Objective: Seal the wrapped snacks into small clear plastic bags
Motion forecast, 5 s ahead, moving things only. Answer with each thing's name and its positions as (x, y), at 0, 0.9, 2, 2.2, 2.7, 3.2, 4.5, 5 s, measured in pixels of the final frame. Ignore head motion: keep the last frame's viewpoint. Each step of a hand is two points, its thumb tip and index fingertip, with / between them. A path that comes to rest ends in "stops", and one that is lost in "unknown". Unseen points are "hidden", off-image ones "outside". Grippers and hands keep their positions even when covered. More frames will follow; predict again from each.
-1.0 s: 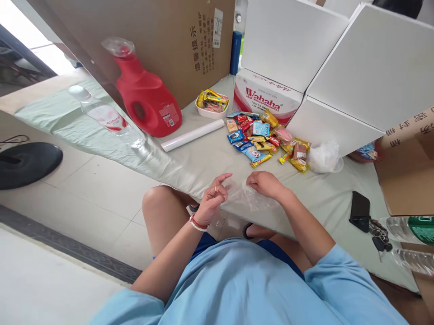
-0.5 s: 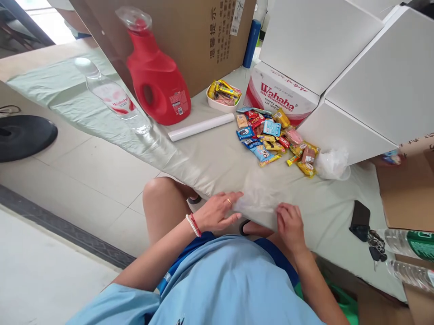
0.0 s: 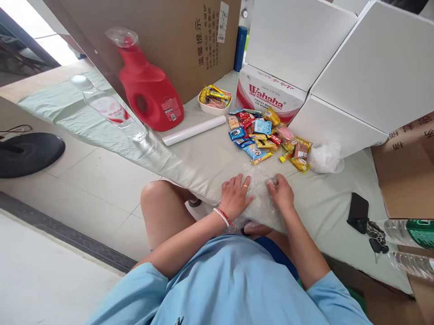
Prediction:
clear plastic wrap sheet: (261, 199) (258, 187) (255, 198) (255, 198) (255, 198) (251, 197) (263, 180) (247, 182)
left hand: (251, 194)/(247, 180) (243, 186)/(243, 174) (245, 190)/(243, 172) (245, 191)/(243, 173) (245, 191)/(243, 174) (221, 202)/(239, 187) (252, 181)/(256, 180) unknown
right hand: (271, 182)/(276, 177) (287, 177)/(287, 174) (258, 186)/(257, 174) (257, 182)/(259, 173) (267, 194)/(259, 181) (264, 205)/(263, 183) (261, 169)/(256, 169) (255, 195)/(246, 193)

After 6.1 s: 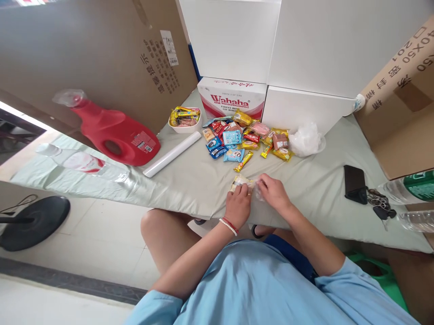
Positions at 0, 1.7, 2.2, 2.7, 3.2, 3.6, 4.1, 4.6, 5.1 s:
clear plastic wrap sheet: (247, 185) hidden (335, 130) stops
yellow and black snack packets: (241, 185) hidden (335, 130) stops
clear plastic wrap sheet: hidden hidden (310, 138) (253, 197) (256, 195) (257, 207) (249, 193) (247, 202) (255, 203)
left hand: (249, 197)/(252, 192) (232, 197)/(238, 193) (233, 198)/(237, 195) (253, 198)/(250, 201) (239, 198)/(240, 198) (251, 200)/(251, 203) (231, 190)/(232, 196) (236, 193)/(236, 197) (231, 189)/(230, 193)

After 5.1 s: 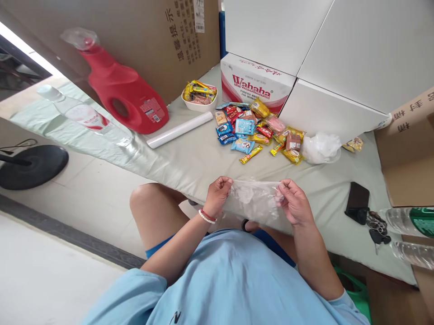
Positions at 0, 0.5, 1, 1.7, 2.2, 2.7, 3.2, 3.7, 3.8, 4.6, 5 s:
clear plastic wrap sheet: (255, 199) (270, 197) (260, 198) (260, 197) (247, 191) (232, 185) (247, 187) (246, 191) stops
yellow snack stick: (251, 154) (251, 154) (251, 154) (251, 154) (251, 154) (251, 154) (251, 154) (251, 154) (251, 154) (243, 181) (249, 186)
yellow snack stick: (276, 149) (276, 149) (276, 149) (276, 149) (276, 149) (276, 149) (276, 149) (276, 148) (267, 147) (245, 179) (250, 186)
left hand: (234, 179)/(232, 184) (247, 201)/(245, 181) (237, 177)/(236, 185) (250, 212)/(253, 212) (217, 178)/(216, 178) (232, 187)/(231, 170) (232, 202)/(230, 177) (218, 185)/(222, 174) (218, 187)/(222, 174) (231, 188)/(229, 175) (222, 188)/(224, 175)
right hand: (281, 184)/(281, 187) (287, 174)/(288, 176) (291, 175)/(293, 176) (250, 176)/(236, 170) (272, 150)/(270, 148) (281, 204)/(275, 202) (278, 171)/(278, 168) (276, 148)/(272, 147) (266, 151)/(261, 145) (247, 188)/(249, 185) (264, 128)/(263, 125)

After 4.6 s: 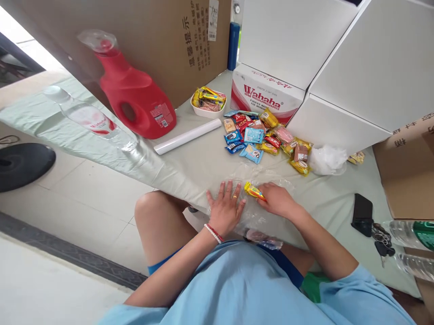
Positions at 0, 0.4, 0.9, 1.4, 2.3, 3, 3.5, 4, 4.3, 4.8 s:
clear plastic wrap sheet: (259, 206) (259, 206) (259, 206) (259, 206) (259, 206) (257, 202) (260, 191) stops
yellow snack stick: (255, 191) (261, 197) (261, 197) (249, 208) (251, 199) (285, 210) stops
yellow snack stick: (256, 190) (261, 196) (261, 196) (248, 201) (249, 194) (274, 199) stops
yellow snack stick: hidden hidden (287, 137) (251, 196) (250, 190) (273, 194) stops
left hand: (244, 200)/(241, 185) (233, 198)/(235, 184) (234, 198)/(235, 184) unknown
right hand: (259, 199)/(261, 196) (275, 139)/(273, 136) (283, 136)/(284, 137) (250, 210)/(250, 192) (249, 200)/(248, 183) (290, 209)/(285, 207) (285, 203)/(281, 205) (290, 180)/(287, 174) (259, 178)/(250, 169) (244, 166)/(239, 160)

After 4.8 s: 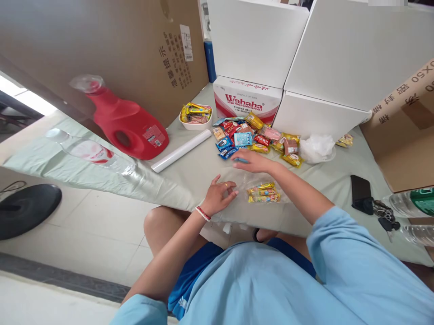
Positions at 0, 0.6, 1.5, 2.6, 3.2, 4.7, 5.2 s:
clear plastic wrap sheet: (258, 187) (257, 186) (256, 193) (260, 195) (256, 194) hidden (346, 144)
left hand: (238, 192)/(239, 190) (224, 191)/(222, 185) (237, 187)/(234, 182) (260, 204)/(265, 199) (250, 205)/(257, 193) (249, 197)/(253, 194) (248, 198)/(252, 195)
right hand: (236, 168)/(231, 164) (276, 175)/(273, 173) (260, 201)/(254, 203) (272, 189)/(270, 192) (259, 200)/(253, 191) unknown

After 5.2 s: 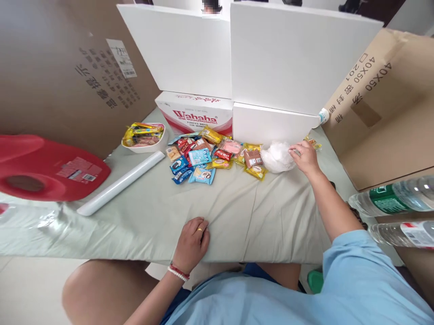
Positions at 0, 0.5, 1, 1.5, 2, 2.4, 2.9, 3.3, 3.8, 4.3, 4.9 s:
clear plastic wrap sheet: (288, 153) (221, 241) (210, 239) (210, 240) (207, 246) (205, 232) (203, 256) (206, 253) (208, 253) (214, 254) (208, 228)
left hand: (206, 228)/(211, 224) (219, 234)/(221, 226) (189, 242)/(189, 245) (200, 237)/(202, 237) (195, 241)/(198, 240) (171, 235)/(171, 235) (184, 245)/(187, 244) (195, 236)/(195, 239) (191, 236)/(192, 241) (183, 231)/(183, 235) (180, 224)/(175, 227)
right hand: (292, 150)/(292, 149) (226, 232)/(226, 236) (217, 226)/(225, 222) (216, 241)/(221, 219) (208, 241)/(215, 228) (256, 213)/(262, 210) (200, 227)/(198, 226) (202, 229)/(203, 225) (197, 241)/(203, 240) (234, 210)/(234, 211) (229, 205)/(235, 205)

